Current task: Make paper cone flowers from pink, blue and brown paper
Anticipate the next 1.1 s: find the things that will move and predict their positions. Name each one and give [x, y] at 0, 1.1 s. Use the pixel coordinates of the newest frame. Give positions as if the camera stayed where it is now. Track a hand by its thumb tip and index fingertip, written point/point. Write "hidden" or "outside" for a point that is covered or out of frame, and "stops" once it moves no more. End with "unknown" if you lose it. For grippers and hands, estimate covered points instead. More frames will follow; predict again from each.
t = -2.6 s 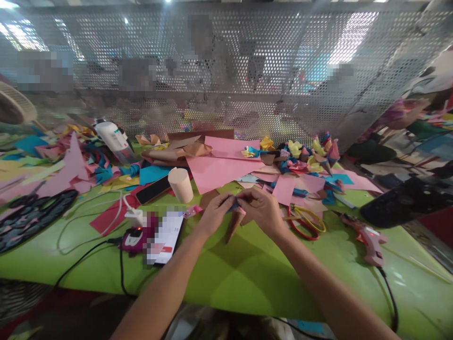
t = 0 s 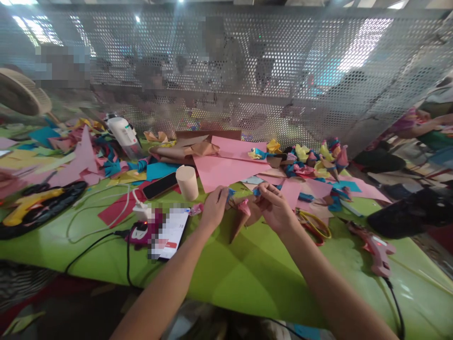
thin blue paper strip: [256, 192] [246, 191]
crumpled blue paper piece: [231, 194] [214, 197]
left hand: [227, 189]/[230, 196] [243, 191]/[241, 195]
right hand: [259, 187]/[260, 192] [244, 201]/[249, 195]

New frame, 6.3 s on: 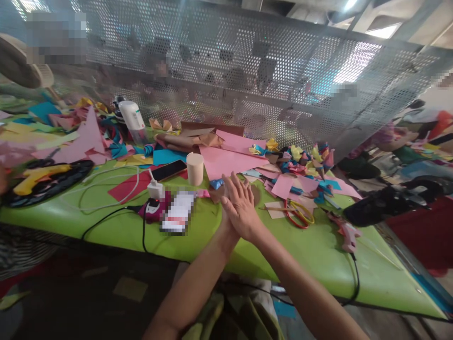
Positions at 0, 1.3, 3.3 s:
thin blue paper strip: hidden [237, 204] [267, 178]
left hand: [226, 192]/[234, 174] [226, 186]/[242, 176] [249, 191]/[244, 189]
right hand: [221, 194]/[222, 173] [243, 169]/[242, 154] [269, 183]/[270, 182]

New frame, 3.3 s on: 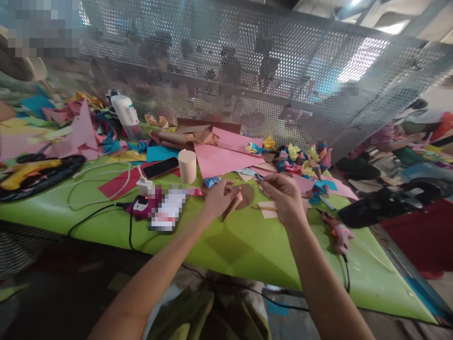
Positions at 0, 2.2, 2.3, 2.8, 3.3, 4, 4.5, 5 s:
brown paper cone with pink swirl top: [234, 202] [245, 189] stops
thin blue paper strip: [258, 178] [249, 195] stops
left hand: [241, 190]/[237, 188] [246, 187]/[248, 190] [245, 187]/[246, 191] unknown
right hand: [260, 182]/[261, 182] [253, 196]/[251, 198] [253, 196]/[251, 198] [252, 196]/[254, 197] stops

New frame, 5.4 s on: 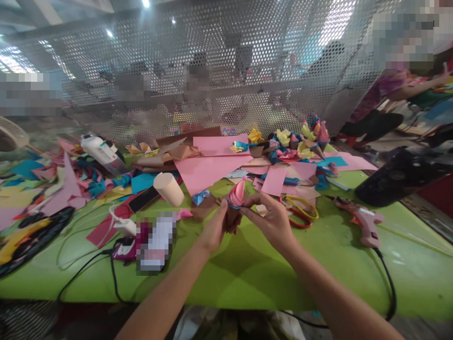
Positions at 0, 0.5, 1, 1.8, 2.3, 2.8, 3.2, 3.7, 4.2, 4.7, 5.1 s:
left hand: [228, 200]/[241, 213] [228, 198]/[235, 211] [229, 198]/[236, 206] [227, 199]/[234, 207] [228, 197]/[238, 207] [228, 200]/[239, 208] [228, 199]/[238, 207] [232, 204]/[241, 205] [227, 201]/[243, 209] [230, 201]/[242, 200] [227, 199]/[242, 205]

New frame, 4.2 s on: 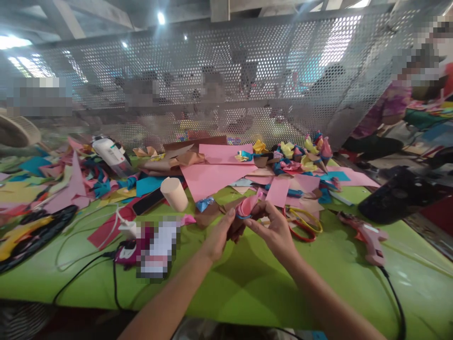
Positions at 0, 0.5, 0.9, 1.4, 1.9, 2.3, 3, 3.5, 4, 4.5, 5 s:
left hand: [235, 209]/[249, 218] [237, 209]/[247, 209] [234, 207]/[247, 214] [237, 209]/[241, 217] [235, 206]/[244, 214] [235, 205]/[245, 218] [238, 209]/[243, 214] [233, 202]/[244, 215] [235, 204]/[247, 215] [235, 206]/[245, 219] [240, 212]/[244, 214]
right hand: [244, 217]/[252, 217] [245, 216]/[253, 217] [249, 212]/[254, 217] [246, 216]/[252, 217] [247, 214]/[252, 216] [247, 216]/[253, 217] [248, 213]/[253, 218] [258, 206]/[257, 215] [245, 216]/[252, 217] stops

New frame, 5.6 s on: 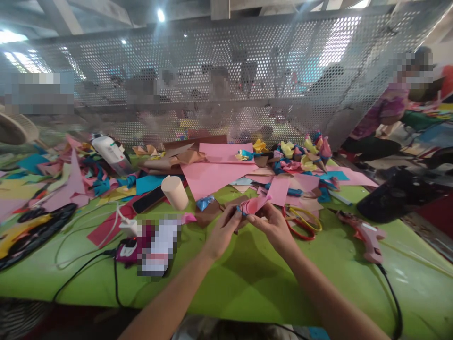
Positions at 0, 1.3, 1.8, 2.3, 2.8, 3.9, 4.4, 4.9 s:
left hand: [242, 211]/[247, 209] [249, 220]/[246, 205] [250, 221]/[245, 204] [243, 212]/[244, 207] [240, 209]/[243, 209] unknown

